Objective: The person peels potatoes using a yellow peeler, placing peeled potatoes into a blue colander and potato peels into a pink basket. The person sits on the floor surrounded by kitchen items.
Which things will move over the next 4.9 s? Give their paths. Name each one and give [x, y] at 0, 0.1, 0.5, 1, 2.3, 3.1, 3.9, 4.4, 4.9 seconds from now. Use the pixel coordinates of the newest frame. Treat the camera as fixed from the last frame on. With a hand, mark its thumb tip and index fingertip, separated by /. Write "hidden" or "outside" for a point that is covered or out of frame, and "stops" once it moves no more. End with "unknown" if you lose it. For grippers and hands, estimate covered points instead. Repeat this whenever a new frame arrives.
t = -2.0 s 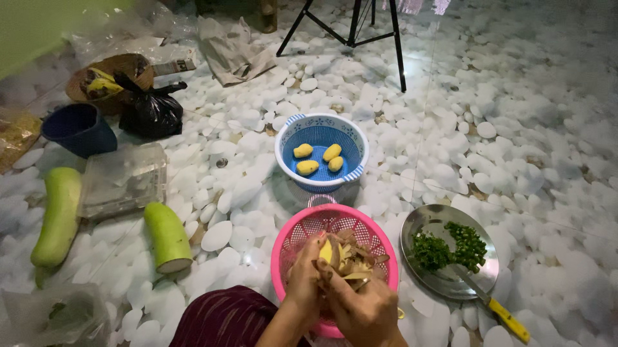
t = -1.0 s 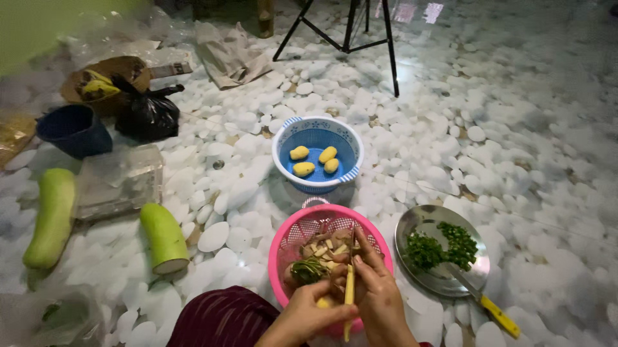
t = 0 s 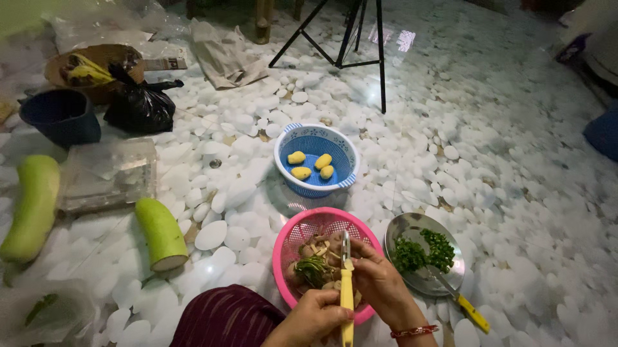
yellow peeler: [347, 287] [347, 287] [342, 286] [344, 283] [372, 295] [363, 301] [366, 286] [357, 287] [360, 290]
potato: hidden hidden hidden hidden [319, 297] [340, 292] [334, 286] [337, 286] [340, 276]
left hand: [348, 314]/[355, 310] [349, 314]/[356, 310] [346, 311]/[355, 300] [349, 311]/[352, 305] [295, 259]/[326, 263] [328, 270]/[337, 259] [322, 265]/[334, 269] [328, 267]/[336, 272] [324, 260]/[332, 266]
right hand: [354, 259]/[342, 240] [354, 255]/[342, 245] [350, 259]/[344, 258] [355, 251]/[352, 243] [368, 277]/[360, 271] [360, 289]/[346, 277] [352, 297]/[355, 266] [338, 311]/[345, 268] [344, 298]/[333, 277]

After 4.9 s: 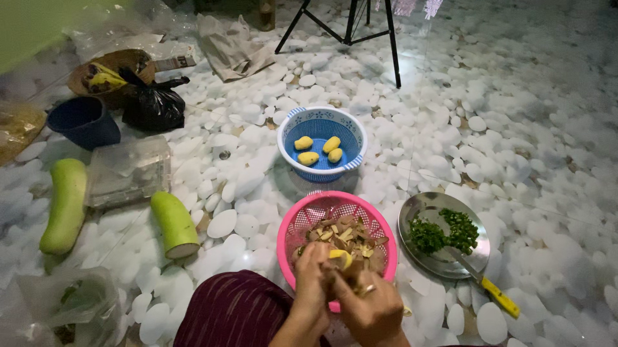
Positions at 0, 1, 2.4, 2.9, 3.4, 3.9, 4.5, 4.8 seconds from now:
yellow peeler: [352, 272] [356, 277] [361, 274] [354, 234] [364, 262] [358, 244] stops
yellow-handled knife: [484, 281] [484, 281] [484, 281] [484, 281] [484, 281] [481, 273] [492, 268] [420, 262]
potato: [338, 259] [337, 256] [302, 236] [302, 239] [296, 244] [303, 243] [307, 233] [310, 242]
left hand: [322, 244]/[330, 249] [329, 238]/[344, 245] [292, 234]/[293, 224] [288, 231]/[298, 227] [280, 226]/[302, 230] [288, 229]/[307, 228] [306, 235]/[308, 227] [295, 226]/[314, 231]
right hand: [340, 282]/[326, 260] [339, 274]/[321, 256] [367, 256]/[357, 255] [360, 240]/[366, 233] [363, 233]/[368, 213] [484, 270]/[493, 273] [480, 272]/[492, 274] [411, 255]/[412, 247]

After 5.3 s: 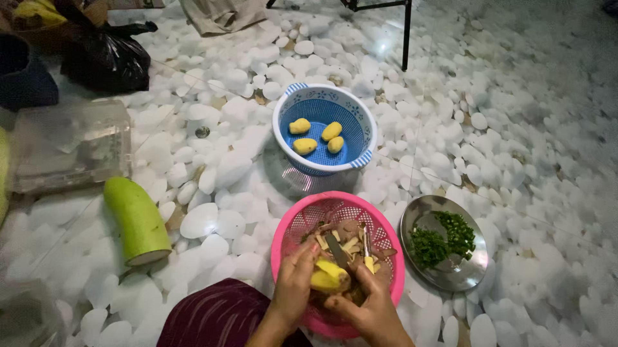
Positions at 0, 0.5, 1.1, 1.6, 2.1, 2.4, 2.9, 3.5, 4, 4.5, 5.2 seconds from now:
yellow-handled knife: [348, 267] [333, 278] [358, 263] [357, 267] [355, 271] [342, 266] [347, 279] [349, 267] [332, 284] [364, 260] [346, 276]
potato: [329, 278] [335, 270] [340, 260] [324, 270] [336, 281] [338, 279] [338, 272] [336, 276] [339, 272] [339, 269] [342, 292]
left hand: [312, 248]/[328, 257] [314, 251]/[331, 251] [318, 249]/[339, 244] [302, 246]/[334, 257] [312, 261]/[330, 260] [311, 267]/[323, 254] [305, 259]/[327, 252] [312, 255]/[335, 254] [316, 252]/[330, 255] [314, 248]/[333, 255] [326, 259]/[337, 265]
right hand: [331, 300]/[338, 265] [334, 292]/[331, 283] [356, 270]/[348, 266] [360, 274]/[349, 268] [326, 308]/[343, 265] [326, 306]/[342, 291] [339, 294]/[342, 296] [329, 293]/[351, 280] [329, 293]/[350, 295] [365, 267]/[351, 276] [331, 304]/[360, 296]

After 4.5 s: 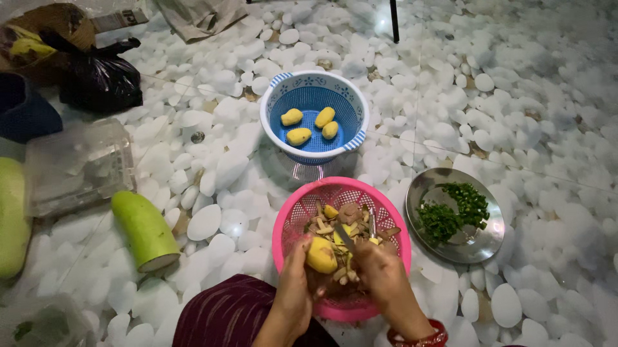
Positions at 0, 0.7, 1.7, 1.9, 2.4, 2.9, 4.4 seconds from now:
yellow-handled knife: [350, 243] [332, 261] [392, 323] [393, 325] [353, 262] [355, 263] [411, 275]
potato: [322, 254] [327, 277] [333, 252] [342, 256] [331, 267] [335, 267] [328, 116]
left hand: [304, 236]/[326, 241] [318, 246]/[332, 251] [315, 246]/[346, 249] [324, 252]/[340, 251] [311, 250]/[335, 248] [315, 250]/[339, 242] [379, 254]/[386, 239]
right hand: [356, 250]/[347, 259] [324, 290]/[354, 279] [375, 248]/[363, 258] [364, 253]/[356, 256] [330, 295]/[359, 258] [333, 289]/[363, 265] [425, 227]/[371, 240]

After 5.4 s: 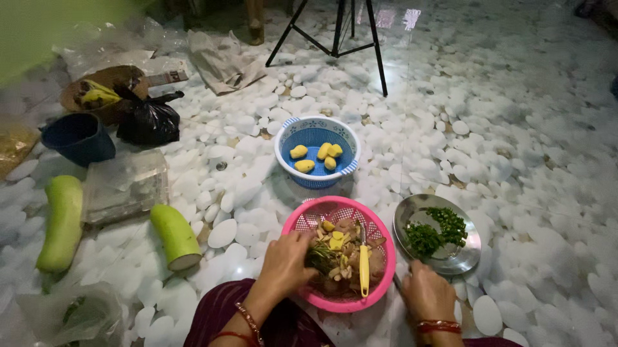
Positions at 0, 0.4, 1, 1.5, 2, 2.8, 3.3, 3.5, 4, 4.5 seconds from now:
yellow peeler: [364, 262] [361, 259] [391, 248] [380, 251] [353, 232] [369, 253] [379, 267] [383, 273] [394, 275] [393, 274]
yellow-handled knife: [399, 285] [414, 274] stops
potato: hidden hidden [312, 255] [302, 233] [323, 239] [328, 261] [330, 258] [331, 250] [329, 252] [334, 252]
bunch of green stems: [320, 255] [317, 224] [327, 219] stops
left hand: [312, 270]/[313, 235] [315, 234]/[309, 220] [312, 276]/[303, 261] [290, 218]/[303, 224] [312, 219]/[333, 235] [320, 235]/[339, 235] [317, 237]/[335, 233] [318, 235]/[340, 237] [314, 234]/[334, 236] [311, 235]/[342, 237]
right hand: [406, 275]/[411, 273] [358, 277]/[370, 250] [393, 248]/[385, 249] [377, 242]/[366, 236] [348, 248]/[343, 221] [330, 280]/[332, 226] [332, 273]/[341, 234] [331, 277]/[320, 257] [331, 277]/[314, 258] [333, 270]/[324, 251]

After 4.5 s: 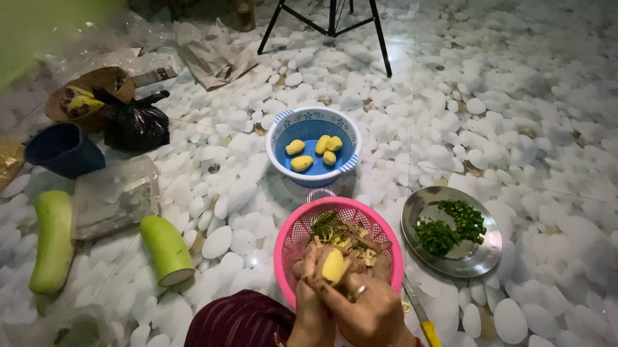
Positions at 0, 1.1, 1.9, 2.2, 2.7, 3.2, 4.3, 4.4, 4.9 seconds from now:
left hand: [305, 247]/[341, 248] [311, 254]/[339, 252] [311, 249]/[336, 250] [311, 248]/[337, 250] [311, 247]/[327, 246] [312, 247]/[328, 251] [314, 247]/[339, 250] [315, 245]/[341, 245] [314, 247]/[343, 245]
right hand: [329, 291]/[316, 273] [328, 295]/[334, 250] [326, 294]/[305, 276] [327, 293]/[335, 257] [331, 289]/[322, 260] [326, 284]/[327, 247] [338, 281]/[327, 255] [336, 283]/[320, 262] [339, 276]/[323, 256]

